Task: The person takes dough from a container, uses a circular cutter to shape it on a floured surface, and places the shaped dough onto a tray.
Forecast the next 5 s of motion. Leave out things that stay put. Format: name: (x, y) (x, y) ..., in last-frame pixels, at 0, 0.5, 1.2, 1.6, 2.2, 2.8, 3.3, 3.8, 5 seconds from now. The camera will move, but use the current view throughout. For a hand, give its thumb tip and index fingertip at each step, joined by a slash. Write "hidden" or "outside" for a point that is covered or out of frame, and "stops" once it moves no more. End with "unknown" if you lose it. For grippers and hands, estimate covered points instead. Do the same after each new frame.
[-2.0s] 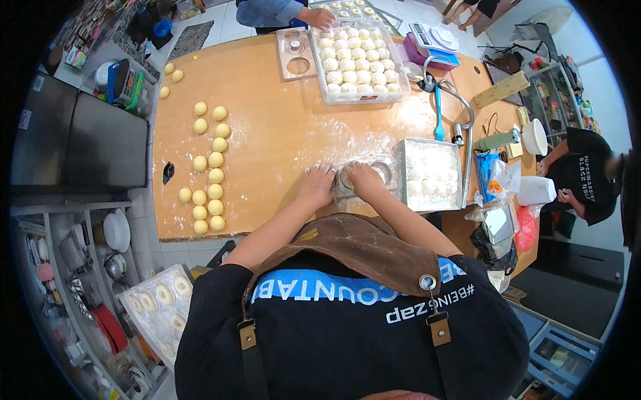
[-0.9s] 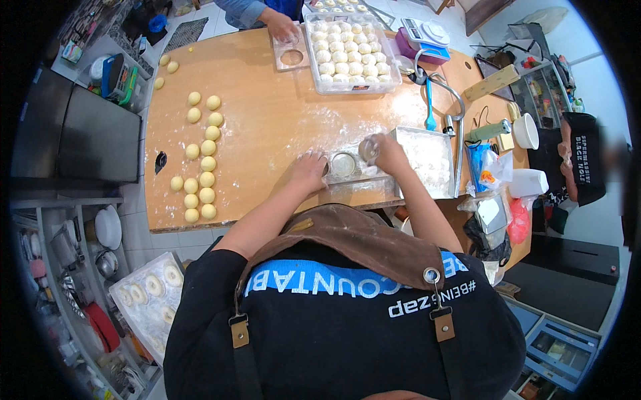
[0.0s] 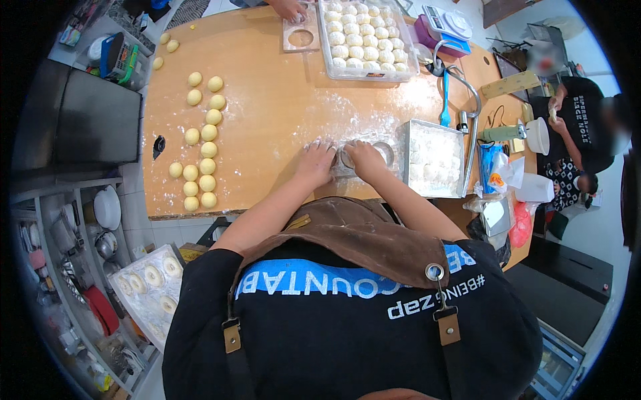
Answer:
clear round dough cutter: (349, 157) (350, 155) (351, 155) (346, 155) (354, 154) (358, 133) (371, 120) stops
clear three-hole mold: (351, 159) (352, 158) (352, 157) (350, 157) (349, 158) (352, 156) (351, 156) (350, 156) (298, 144)
left hand: (330, 176)/(333, 148) (327, 170)/(333, 147) (328, 173)/(332, 144) (327, 173)/(330, 146) (328, 173)/(330, 146) (328, 173)/(331, 146) (329, 177)/(330, 147) (328, 177)/(330, 148) (298, 172)/(280, 141)
right hand: (357, 158)/(351, 153) (355, 158)/(348, 149) (358, 157)/(350, 148) (351, 158)/(347, 151) (363, 156)/(355, 142) (363, 140)/(356, 124) (367, 156)/(360, 144) (359, 161)/(355, 153) (358, 154)/(354, 147)

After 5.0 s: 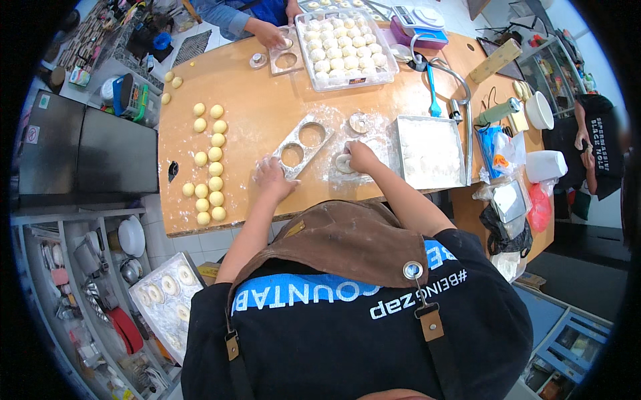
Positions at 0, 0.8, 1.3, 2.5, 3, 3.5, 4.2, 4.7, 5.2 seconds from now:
pale dough piece: (345, 163) (421, 151) (433, 146) (439, 146) (430, 145) (436, 137) (445, 132) stops
left hand: (298, 182)/(278, 156) (417, 156)/(409, 142) (431, 146)/(421, 135) (429, 135)/(428, 131) (413, 122)/(415, 135) (420, 114)/(424, 125) (426, 105)/(436, 119) (433, 106)/(437, 123) (421, 101)/(435, 113)
right hand: (354, 159)/(350, 153) (417, 154)/(426, 146) (427, 150)/(433, 133) (431, 148)/(447, 120) (427, 148)/(426, 133) (438, 121)/(430, 120) (453, 115)/(443, 114) (450, 115)/(440, 115) (458, 112)/(450, 110)

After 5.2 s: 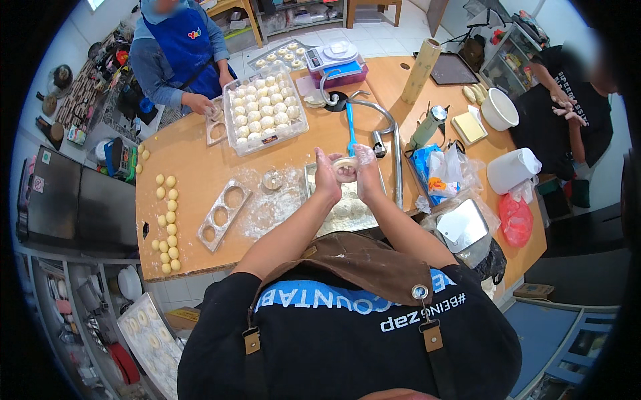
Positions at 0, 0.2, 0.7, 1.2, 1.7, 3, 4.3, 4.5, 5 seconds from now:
pale dough piece: (346, 169) (346, 168) (346, 169) (351, 164) (346, 171) (265, 206) (206, 315) (203, 311) (212, 293)
left hand: (316, 147)/(341, 154) (315, 147)/(340, 154) (325, 141)/(344, 155) (322, 141)/(345, 149) (332, 139)/(346, 154) (239, 189)/(259, 193) (181, 307)/(196, 302) (180, 309)/(194, 301) (186, 290)/(201, 286)
right hand: (359, 147)/(354, 147) (359, 146)/(354, 147) (355, 142)/(350, 143) (362, 141)/(354, 145) (349, 142)/(342, 151) (255, 181)/(254, 187) (182, 304)/(188, 306) (185, 302)/(190, 303) (194, 280)/(198, 280)

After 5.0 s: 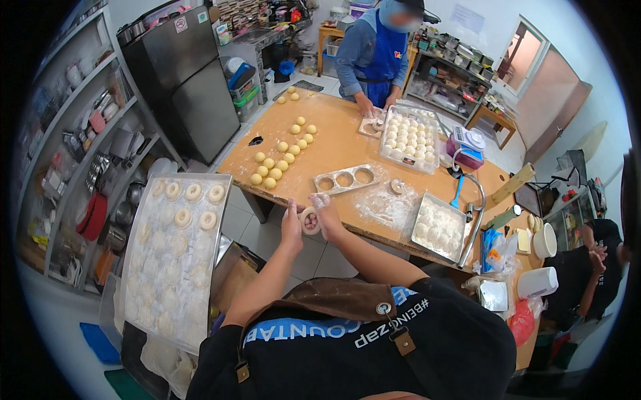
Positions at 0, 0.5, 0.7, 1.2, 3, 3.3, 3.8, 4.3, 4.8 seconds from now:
pale dough piece: (311, 220) (364, 207) (386, 208) (399, 206) (246, 218) (183, 215) (174, 212) stops
left hand: (291, 200)/(304, 209) (348, 189)/(361, 199) (372, 186)/(380, 195) (394, 182)/(400, 194) (220, 199)/(237, 206) (159, 216)/(175, 214) (153, 208)/(166, 212) (160, 206)/(162, 209) (177, 226)/(173, 217)
right hand: (310, 198)/(308, 202) (363, 186)/(360, 190) (388, 188)/(381, 191) (404, 187)/(396, 190) (234, 194)/(233, 199) (176, 197)/(178, 199) (171, 200)/(178, 197) (178, 199)/(176, 195) (184, 214)/(179, 211)

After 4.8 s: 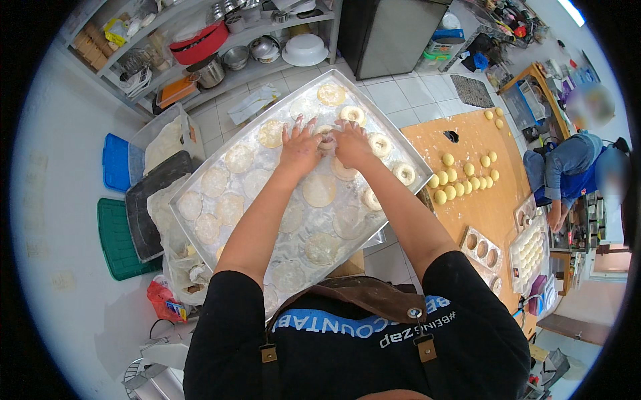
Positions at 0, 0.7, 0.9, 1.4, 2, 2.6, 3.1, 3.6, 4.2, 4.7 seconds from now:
clear round dough cutter: (496, 284) (496, 284) (496, 284) (496, 284) (496, 284) (496, 284) (496, 284) (496, 284) (498, 282) (503, 318)
clear three-hole mold: (483, 249) (483, 249) (483, 249) (483, 249) (483, 249) (483, 249) (483, 250) (468, 242) (471, 245) (466, 279)
pale dough piece: hidden hidden hidden hidden hidden (485, 333) (486, 338) (473, 282) stops
left hand: (320, 155)/(322, 140) (316, 177)/(300, 127) (321, 179)/(306, 135) (473, 249)/(489, 221) (481, 287)/(503, 262) (462, 277)/(483, 250) (467, 271)/(487, 245) (451, 253)/(467, 227) (455, 252)/(472, 235) (452, 273)/(470, 265)
right hand: (338, 148)/(332, 137) (388, 189)/(399, 156) (443, 237)/(451, 224) (489, 323)/(494, 322) (477, 322)/(479, 319) (478, 331)/(484, 325) (480, 337)/(483, 333) (465, 281)/(467, 274) (487, 288)/(497, 278) (492, 316)/(502, 317)

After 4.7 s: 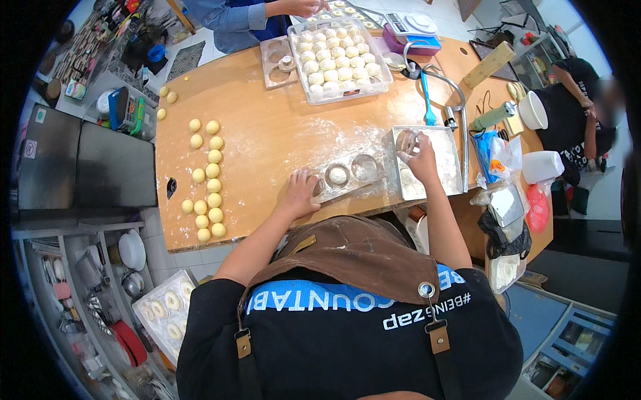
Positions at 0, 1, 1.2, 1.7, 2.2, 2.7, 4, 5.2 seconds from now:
clear round dough cutter: (407, 143) (335, 175) (336, 176) (335, 175) (335, 175) (344, 166) (344, 163) (338, 166)
right hand: (399, 153)/(410, 132) (346, 178)/(337, 167) (348, 178)/(338, 169) (345, 179)/(339, 176) (345, 179)/(339, 175) (353, 169)/(345, 157) (351, 168)/(343, 158) (347, 169)/(338, 158)

